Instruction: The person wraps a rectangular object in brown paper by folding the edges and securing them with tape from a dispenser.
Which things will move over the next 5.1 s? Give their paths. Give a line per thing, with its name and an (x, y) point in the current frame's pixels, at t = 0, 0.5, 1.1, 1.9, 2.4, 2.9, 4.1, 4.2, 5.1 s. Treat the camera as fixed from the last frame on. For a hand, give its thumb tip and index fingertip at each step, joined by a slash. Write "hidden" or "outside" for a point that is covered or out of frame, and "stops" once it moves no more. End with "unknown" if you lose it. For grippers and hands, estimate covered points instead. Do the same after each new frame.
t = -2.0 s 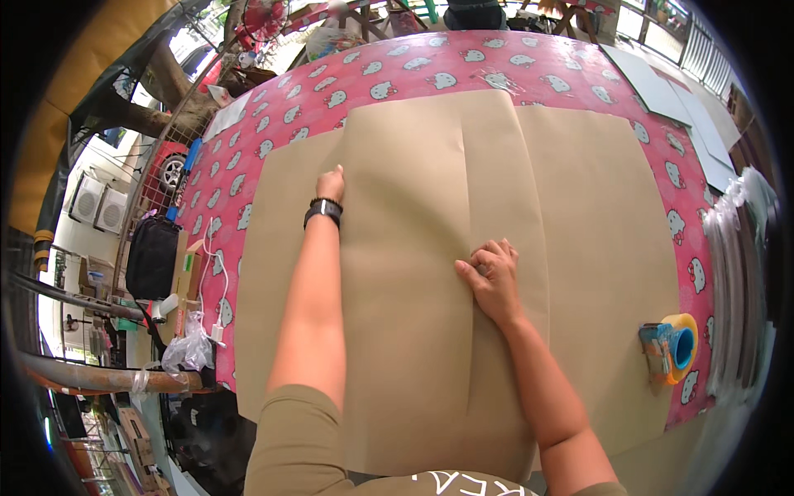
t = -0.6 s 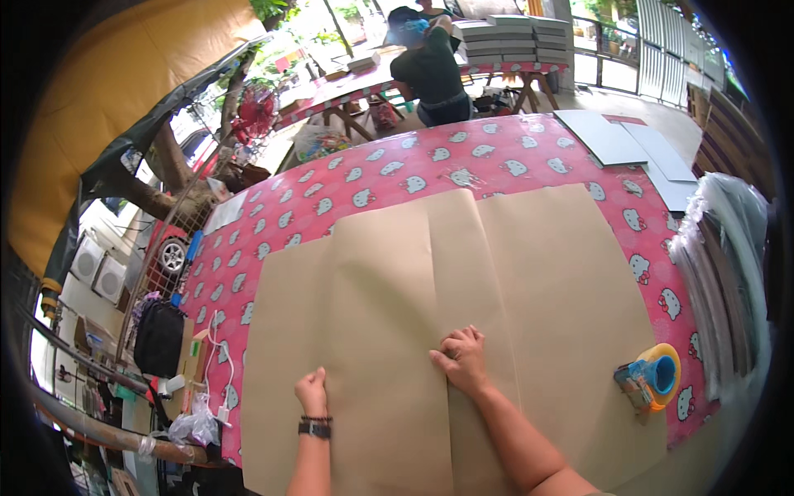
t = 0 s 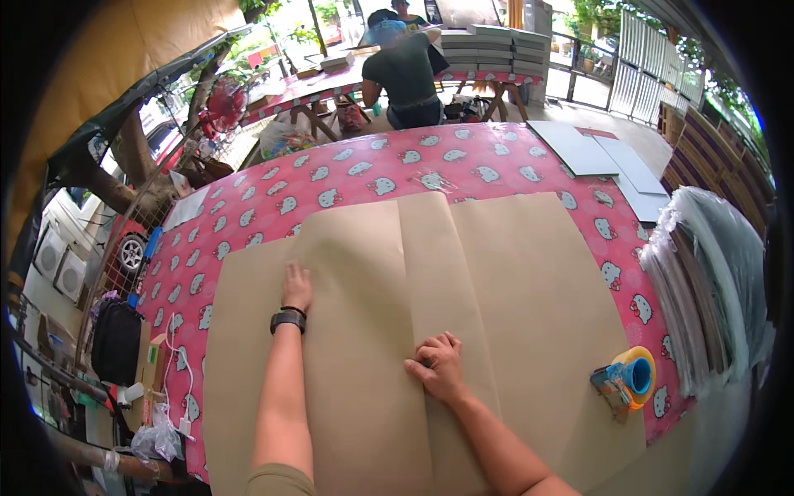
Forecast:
brown paper-wrapped package: (395, 341) (384, 381) (381, 352) (373, 366) (382, 375) (379, 376) (384, 378) (386, 375) (382, 370)
left hand: (308, 270)/(297, 260) (347, 412)/(322, 376) (331, 292)/(304, 272) (323, 432)/(296, 400) (323, 428)/(293, 402) (324, 420)/(295, 394) (315, 402)/(298, 377) (313, 394)/(299, 371) (320, 363)/(306, 337)
right hand: (411, 362)/(422, 363) (413, 353)/(422, 353) (417, 359)/(430, 362) (415, 356)/(424, 357) (414, 348)/(425, 345) (415, 341)/(423, 336) (495, 364)/(498, 348) (498, 365)/(499, 351) (458, 360)/(485, 331)

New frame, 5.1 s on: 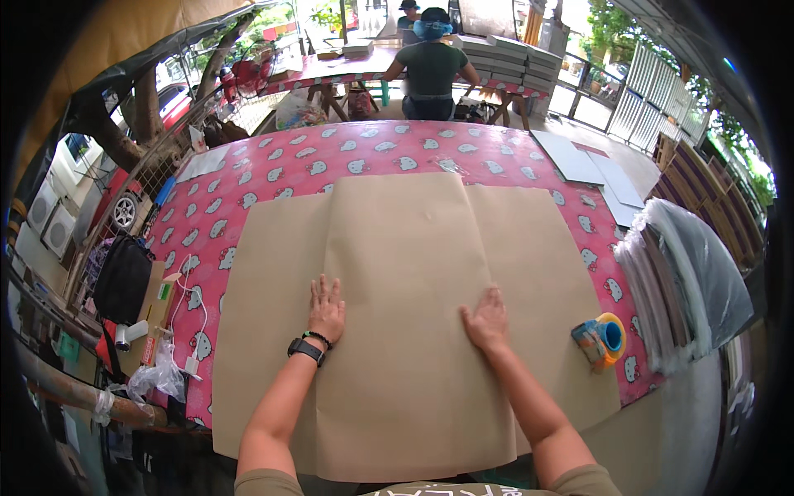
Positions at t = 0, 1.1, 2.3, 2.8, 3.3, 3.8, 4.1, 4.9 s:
blue and orange tape dispenser: (599, 340) (599, 340) (456, 290) (449, 341) (452, 343) (449, 334) (452, 322) (463, 307)
left hand: (343, 304)/(333, 280) (412, 307)/(395, 277) (423, 305)/(428, 281) (465, 279)/(451, 292) (460, 293)/(464, 297) (452, 283)/(447, 286) (430, 220)/(430, 220) (454, 272)/(462, 257)
right hand: (466, 308)/(488, 286) (467, 421)/(466, 387) (462, 302)/(493, 256) (455, 362)/(475, 324) (453, 363)/(476, 327) (449, 353)/(473, 317) (454, 321)/(472, 291) (452, 274)/(467, 284)

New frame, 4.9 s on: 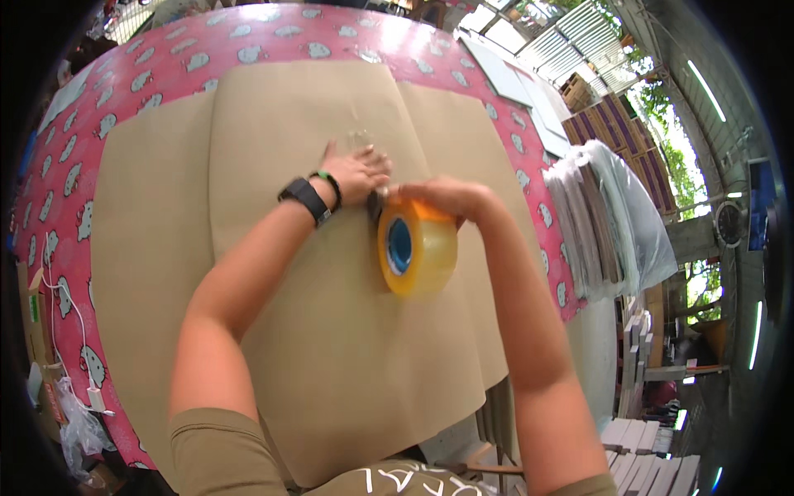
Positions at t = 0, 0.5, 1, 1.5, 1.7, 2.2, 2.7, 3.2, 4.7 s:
brown paper-wrapped package: (335, 229) (335, 229) (335, 229) (335, 229) (335, 229) (335, 229) (335, 229) (342, 253) (319, 249)
blue and orange tape dispenser: (413, 242) (455, 376) (480, 396) (388, 134) (382, 95) (502, 371) (532, 291) stops
right hand: (397, 198)/(407, 207) (438, 350)/(435, 332) (491, 406)/(466, 350) (383, 139)/(424, 104) (369, 99)/(407, 67) (504, 384)/(525, 343) (497, 341)/(505, 330) (381, 394)/(389, 375) (346, 378)/(359, 361)

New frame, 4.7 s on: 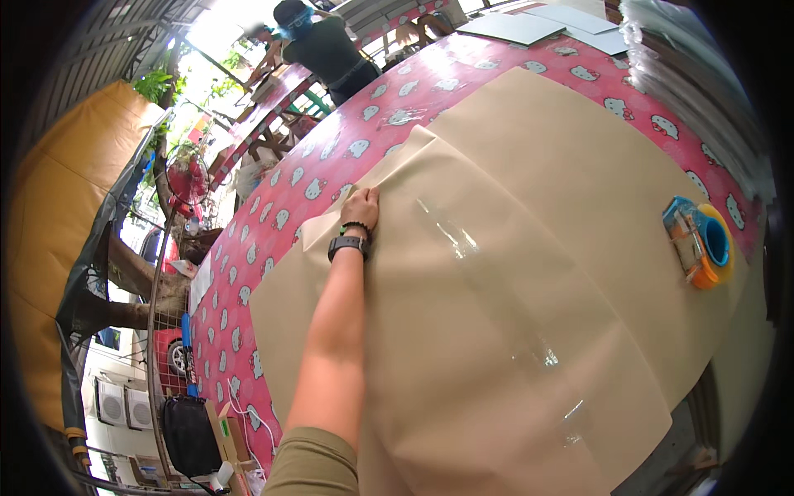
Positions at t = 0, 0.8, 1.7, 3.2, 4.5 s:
brown paper-wrapped package: (478, 310) (483, 308) (462, 332) (483, 362) (475, 336)
left hand: (375, 188)/(371, 192) (399, 372)/(369, 351) (442, 459)/(444, 439) (426, 453)/(451, 449) (572, 338)/(542, 299)
right hand: (525, 433)/(539, 412) (514, 436)/(530, 415) (542, 427)/(547, 412) (487, 477)/(490, 472) (594, 413)/(593, 400)

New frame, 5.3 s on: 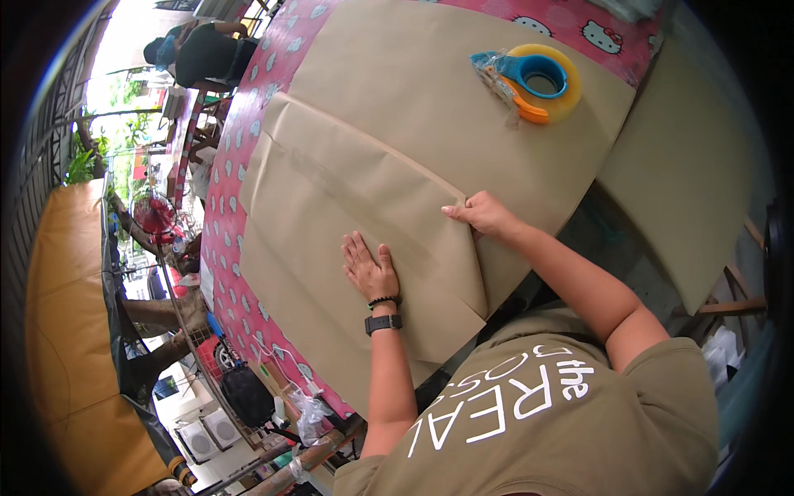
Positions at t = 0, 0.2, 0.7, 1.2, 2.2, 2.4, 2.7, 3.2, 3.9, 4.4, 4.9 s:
brown paper-wrapped package: (362, 229) (360, 225) (362, 239) (355, 249) (336, 253) (334, 252) (325, 256) (333, 257) (333, 278) (331, 268) (338, 269)
right hand: (444, 213)/(459, 223) (444, 197)/(449, 214) (495, 218)/(492, 222) (465, 242)/(463, 227) (402, 298)/(369, 277) (365, 324)/(338, 310) (357, 328)/(332, 324) (465, 270)/(429, 242) (427, 299)/(425, 279) (446, 249)/(435, 242) (383, 285)/(392, 275)

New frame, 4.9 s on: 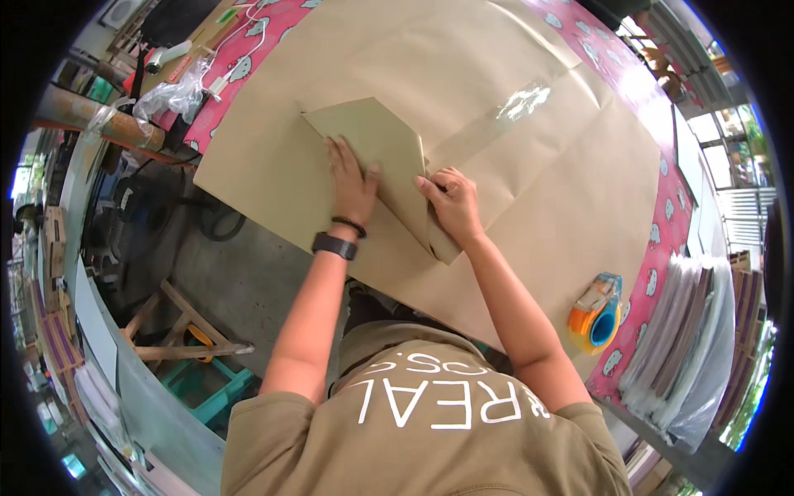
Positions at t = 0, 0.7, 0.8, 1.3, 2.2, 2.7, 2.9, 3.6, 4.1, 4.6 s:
brown paper-wrapped package: (447, 130) (450, 135) (447, 132) (435, 110) stops
blue and orange tape dispenser: (595, 314) (596, 308) (597, 305) (380, 89) (372, 145) (369, 152) (400, 159) (413, 168) (437, 178) (548, 272)
left hand: (375, 164)/(338, 137) (414, 138)/(388, 102) (409, 138)/(389, 104) (402, 134)/(376, 101) (411, 76)/(419, 98) (348, 60)/(340, 62) (383, 83)/(361, 72) (400, 122)/(399, 95) (418, 106)/(385, 63) (427, 102)/(396, 61)
right hand: (420, 181)/(430, 188) (594, 300)/(626, 299) (591, 299)/(623, 296) (456, 73)/(462, 30) (451, 178)/(453, 113) (436, 155)/(430, 113) (447, 154)/(446, 125) (443, 149)/(450, 125) (451, 171)/(457, 147) (519, 282)/(529, 264)

